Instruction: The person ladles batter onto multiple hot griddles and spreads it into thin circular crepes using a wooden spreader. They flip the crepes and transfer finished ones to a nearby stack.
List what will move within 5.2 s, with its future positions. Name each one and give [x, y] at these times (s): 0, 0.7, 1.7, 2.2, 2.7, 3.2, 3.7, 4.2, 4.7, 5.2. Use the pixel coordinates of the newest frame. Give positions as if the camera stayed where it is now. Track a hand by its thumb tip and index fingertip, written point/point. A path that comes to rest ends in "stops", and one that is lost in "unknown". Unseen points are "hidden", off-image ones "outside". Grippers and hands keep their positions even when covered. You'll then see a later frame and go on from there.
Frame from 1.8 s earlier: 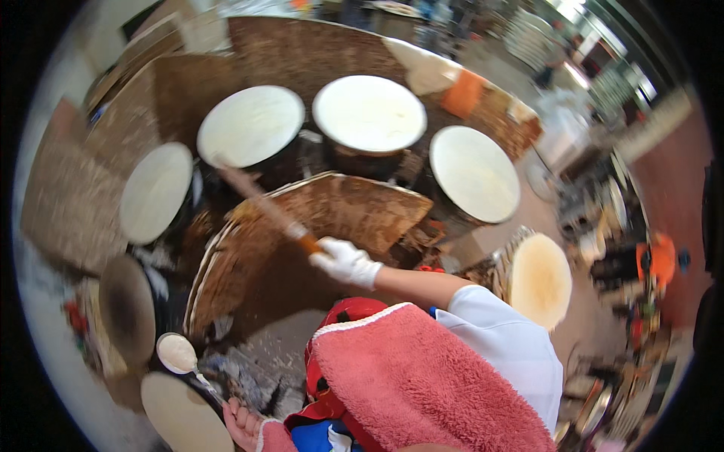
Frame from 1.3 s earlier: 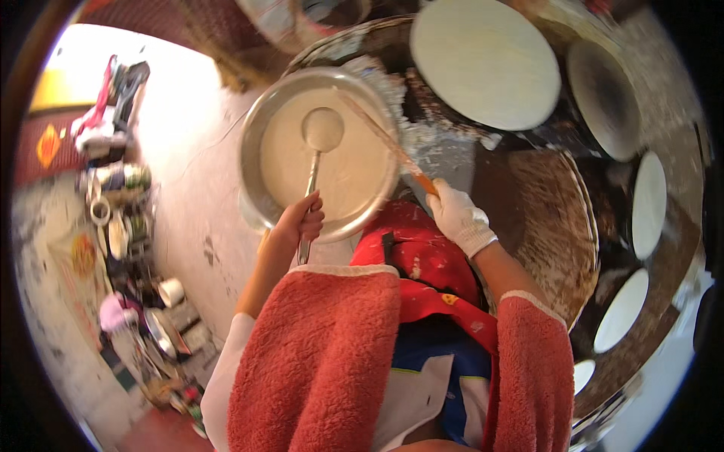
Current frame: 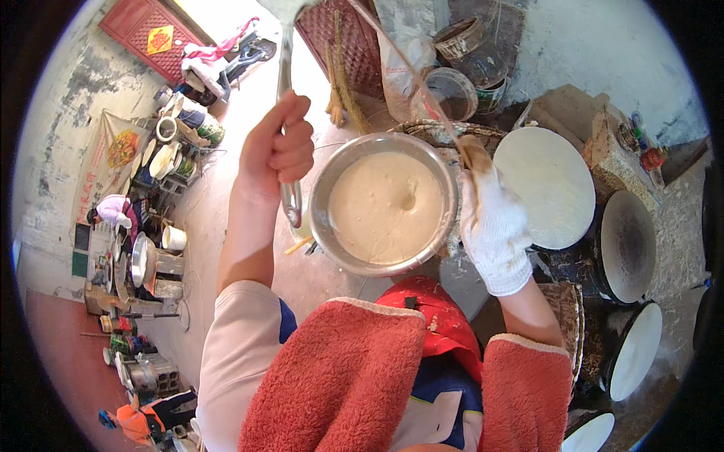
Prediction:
metal ladle: [285, 68] [406, 204] [412, 193] [633, 234] [637, 252] [664, 170] [654, 158] [631, 133] [623, 133] [620, 141]
long flat wooden spreader: [416, 85] [544, 214] [567, 263] [611, 321] [630, 277] [647, 240] [642, 234] [642, 238] [645, 238] [643, 228]
left hand: [292, 93]/[284, 121] [392, 214]/[382, 224] [405, 207]/[393, 220] [616, 242]/[608, 245] [626, 263]/[621, 263] [661, 182]/[656, 183] [643, 167]/[639, 166] [621, 151]/[619, 154] [616, 160]/[616, 166] [614, 173]/[616, 184]
right hand: [469, 184]/[471, 151] [524, 303]/[532, 293] [531, 326]/[541, 316] [571, 346]/[574, 344] [604, 286]/[602, 288] [632, 247]/[629, 248] [622, 247]/[621, 251] [625, 263]/[625, 265] [637, 268]/[634, 268] [640, 256]/[638, 255]

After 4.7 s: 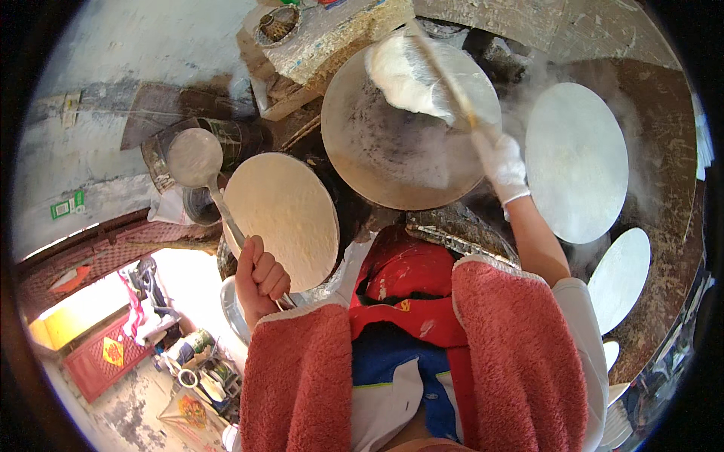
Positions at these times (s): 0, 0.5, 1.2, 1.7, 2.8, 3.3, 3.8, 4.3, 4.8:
metal ladle: [214, 194] [221, 226] [243, 269] [226, 272] [207, 284] [218, 278] [244, 280] [281, 284] [339, 239]
long flat wooden spreader: [446, 79] [426, 80] [372, 131] [412, 208] [404, 155] [423, 171] [448, 184] [481, 158] [499, 147]
left hand: [247, 237]/[251, 261] [259, 267]/[268, 290] [281, 306]/[291, 325] [252, 304]/[257, 321] [231, 315]/[235, 330] [243, 311]/[246, 328] [270, 317]/[274, 336] [308, 324]/[315, 345] [356, 282]/[350, 304]
right hand: [474, 135]/[476, 127] [461, 120]/[462, 110] [439, 151]/[433, 137] [455, 275]/[458, 269] [406, 205]/[397, 215] [431, 231]/[420, 241] [467, 250]/[456, 259] [508, 219]/[495, 228] [505, 218]/[496, 221]

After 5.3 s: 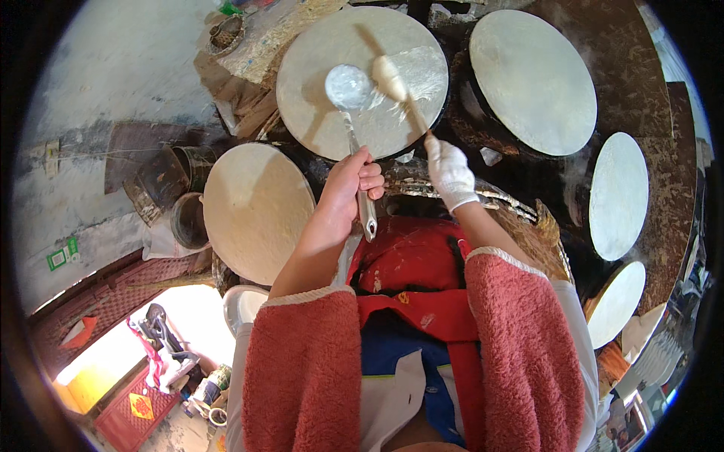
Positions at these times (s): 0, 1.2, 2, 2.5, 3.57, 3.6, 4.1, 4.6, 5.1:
metal ladle: [353, 133] [250, 261] [244, 377] [258, 367] [264, 367] [265, 368] [265, 365] [233, 391] [265, 357]
long flat wooden spreader: [407, 99] [387, 121] [283, 217] [321, 132] [301, 222] [299, 206] [304, 249] [307, 245] [254, 273]
left hand: [366, 146]/[366, 161] [268, 288]/[277, 303] [270, 399]/[277, 407] [274, 388]/[279, 395] [285, 382]/[290, 391] [285, 382]/[290, 391] [286, 380]/[290, 388] [266, 414]/[277, 417] [281, 382]/[286, 390]
right hand: [433, 139]/[436, 150] [443, 177]/[442, 166] [317, 258]/[329, 262] [326, 188]/[357, 189] [291, 269]/[297, 255] [299, 266]/[307, 250] [277, 279]/[273, 269] [319, 266]/[324, 253] [289, 253]/[286, 241]

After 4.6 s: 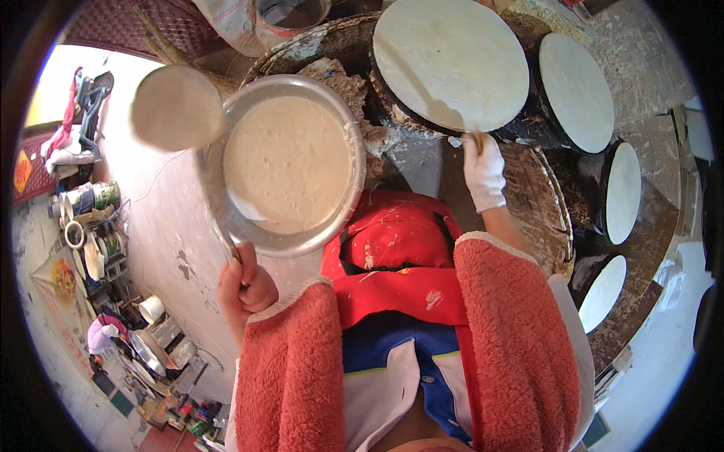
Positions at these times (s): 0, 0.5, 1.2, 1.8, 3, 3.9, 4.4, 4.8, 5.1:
metal ladle: [201, 169] [296, 166] [457, 155] [513, 349] [513, 370] [306, 180] [279, 181] [123, 224] [224, 231]
long flat wooden spreader: [475, 113] [371, 78] [641, 299] outside [361, 432] [348, 164] [331, 182] [199, 111] [306, 185]
thin round crepe: [451, 63] [453, 59] [610, 206] [445, 440] [362, 428] hidden hidden hidden hidden
left hand: [228, 260]/[240, 279] [281, 222]/[278, 239] [400, 183]/[388, 201] [501, 340]/[496, 347] [494, 369]/[490, 377] [315, 204]/[310, 214] [283, 190]/[282, 212] [139, 241]/[158, 272] [234, 248]/[233, 269]
right hand: [466, 138]/[473, 133] [449, 100]/[450, 92] [611, 272]/[604, 273] outside [349, 418]/[339, 404] [401, 208]/[394, 188] [405, 226]/[391, 214] [373, 182]/[344, 147] [416, 202]/[399, 189]

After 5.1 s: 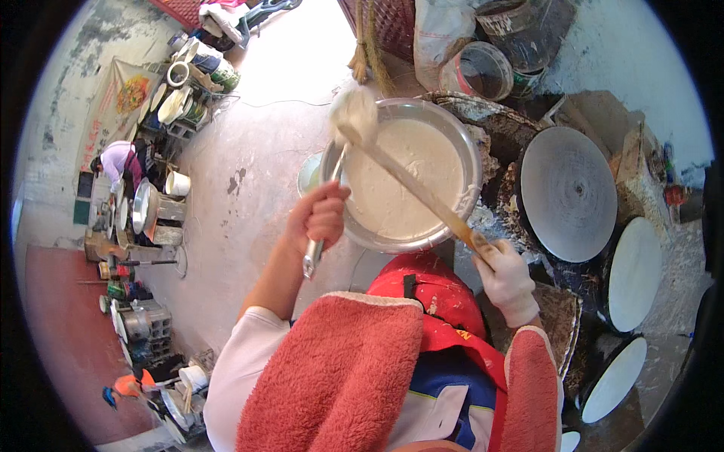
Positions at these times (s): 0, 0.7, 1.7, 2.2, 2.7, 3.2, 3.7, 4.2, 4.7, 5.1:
metal ladle: [339, 164] [518, 200] [583, 121] [514, 98] [484, 108] [462, 138] [449, 160] [442, 184] [426, 225] [426, 214]
long flat wooden spreader: [416, 189] [581, 258] [594, 195] [585, 181] [581, 174] [569, 167] [561, 174] [562, 189] [554, 200] [546, 176]
left hand: [333, 183]/[320, 194] [493, 225]/[479, 234] [577, 150]/[570, 158] [505, 135]/[498, 144] [478, 145]/[476, 158] [465, 179]/[467, 200] [456, 202]/[456, 225] [450, 227]/[456, 249] [437, 269]/[447, 286] [437, 255]/[441, 277]
right hand: [481, 260]/[477, 241] [541, 323]/[543, 314] [571, 216]/[564, 212] [559, 217]/[554, 214] [570, 220]/[564, 220] [578, 218]/[574, 219] [581, 226]/[578, 222] [589, 236]/[584, 227] [592, 242]/[585, 234] [577, 219]/[572, 211]

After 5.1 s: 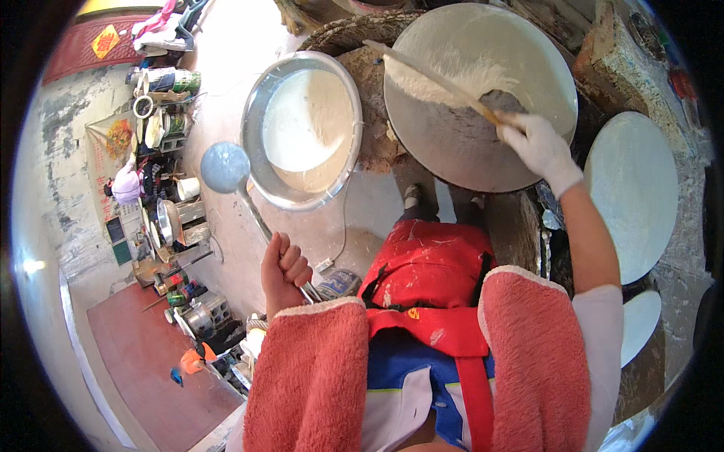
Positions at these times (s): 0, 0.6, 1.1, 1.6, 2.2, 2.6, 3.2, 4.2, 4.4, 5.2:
metal ladle: [247, 203] [215, 184] [206, 180] [211, 173] [235, 173] [255, 178] [276, 187] [412, 172] [449, 154] [419, 127]
long flat wooden spreader: [439, 82] [445, 114] [463, 146] [481, 136] [495, 159] [468, 179] [524, 180] [514, 154] [562, 153] [478, 126]
left hand: [274, 232]/[278, 252] [232, 206]/[232, 220] [220, 201]/[219, 217] [225, 195]/[222, 212] [248, 200]/[246, 219] [268, 209]/[266, 229] [290, 221]/[287, 241] [403, 198]/[386, 216] [440, 178]/[436, 194] [414, 137]/[401, 149]
right hand: [506, 131]/[504, 118] [414, 196]/[413, 203] [412, 184]/[401, 184] [450, 183]/[434, 182] [472, 223]/[454, 221] [455, 256]/[447, 252] [515, 258]/[501, 257] [506, 216]/[502, 216] [533, 208]/[527, 209] [476, 197]/[469, 203]

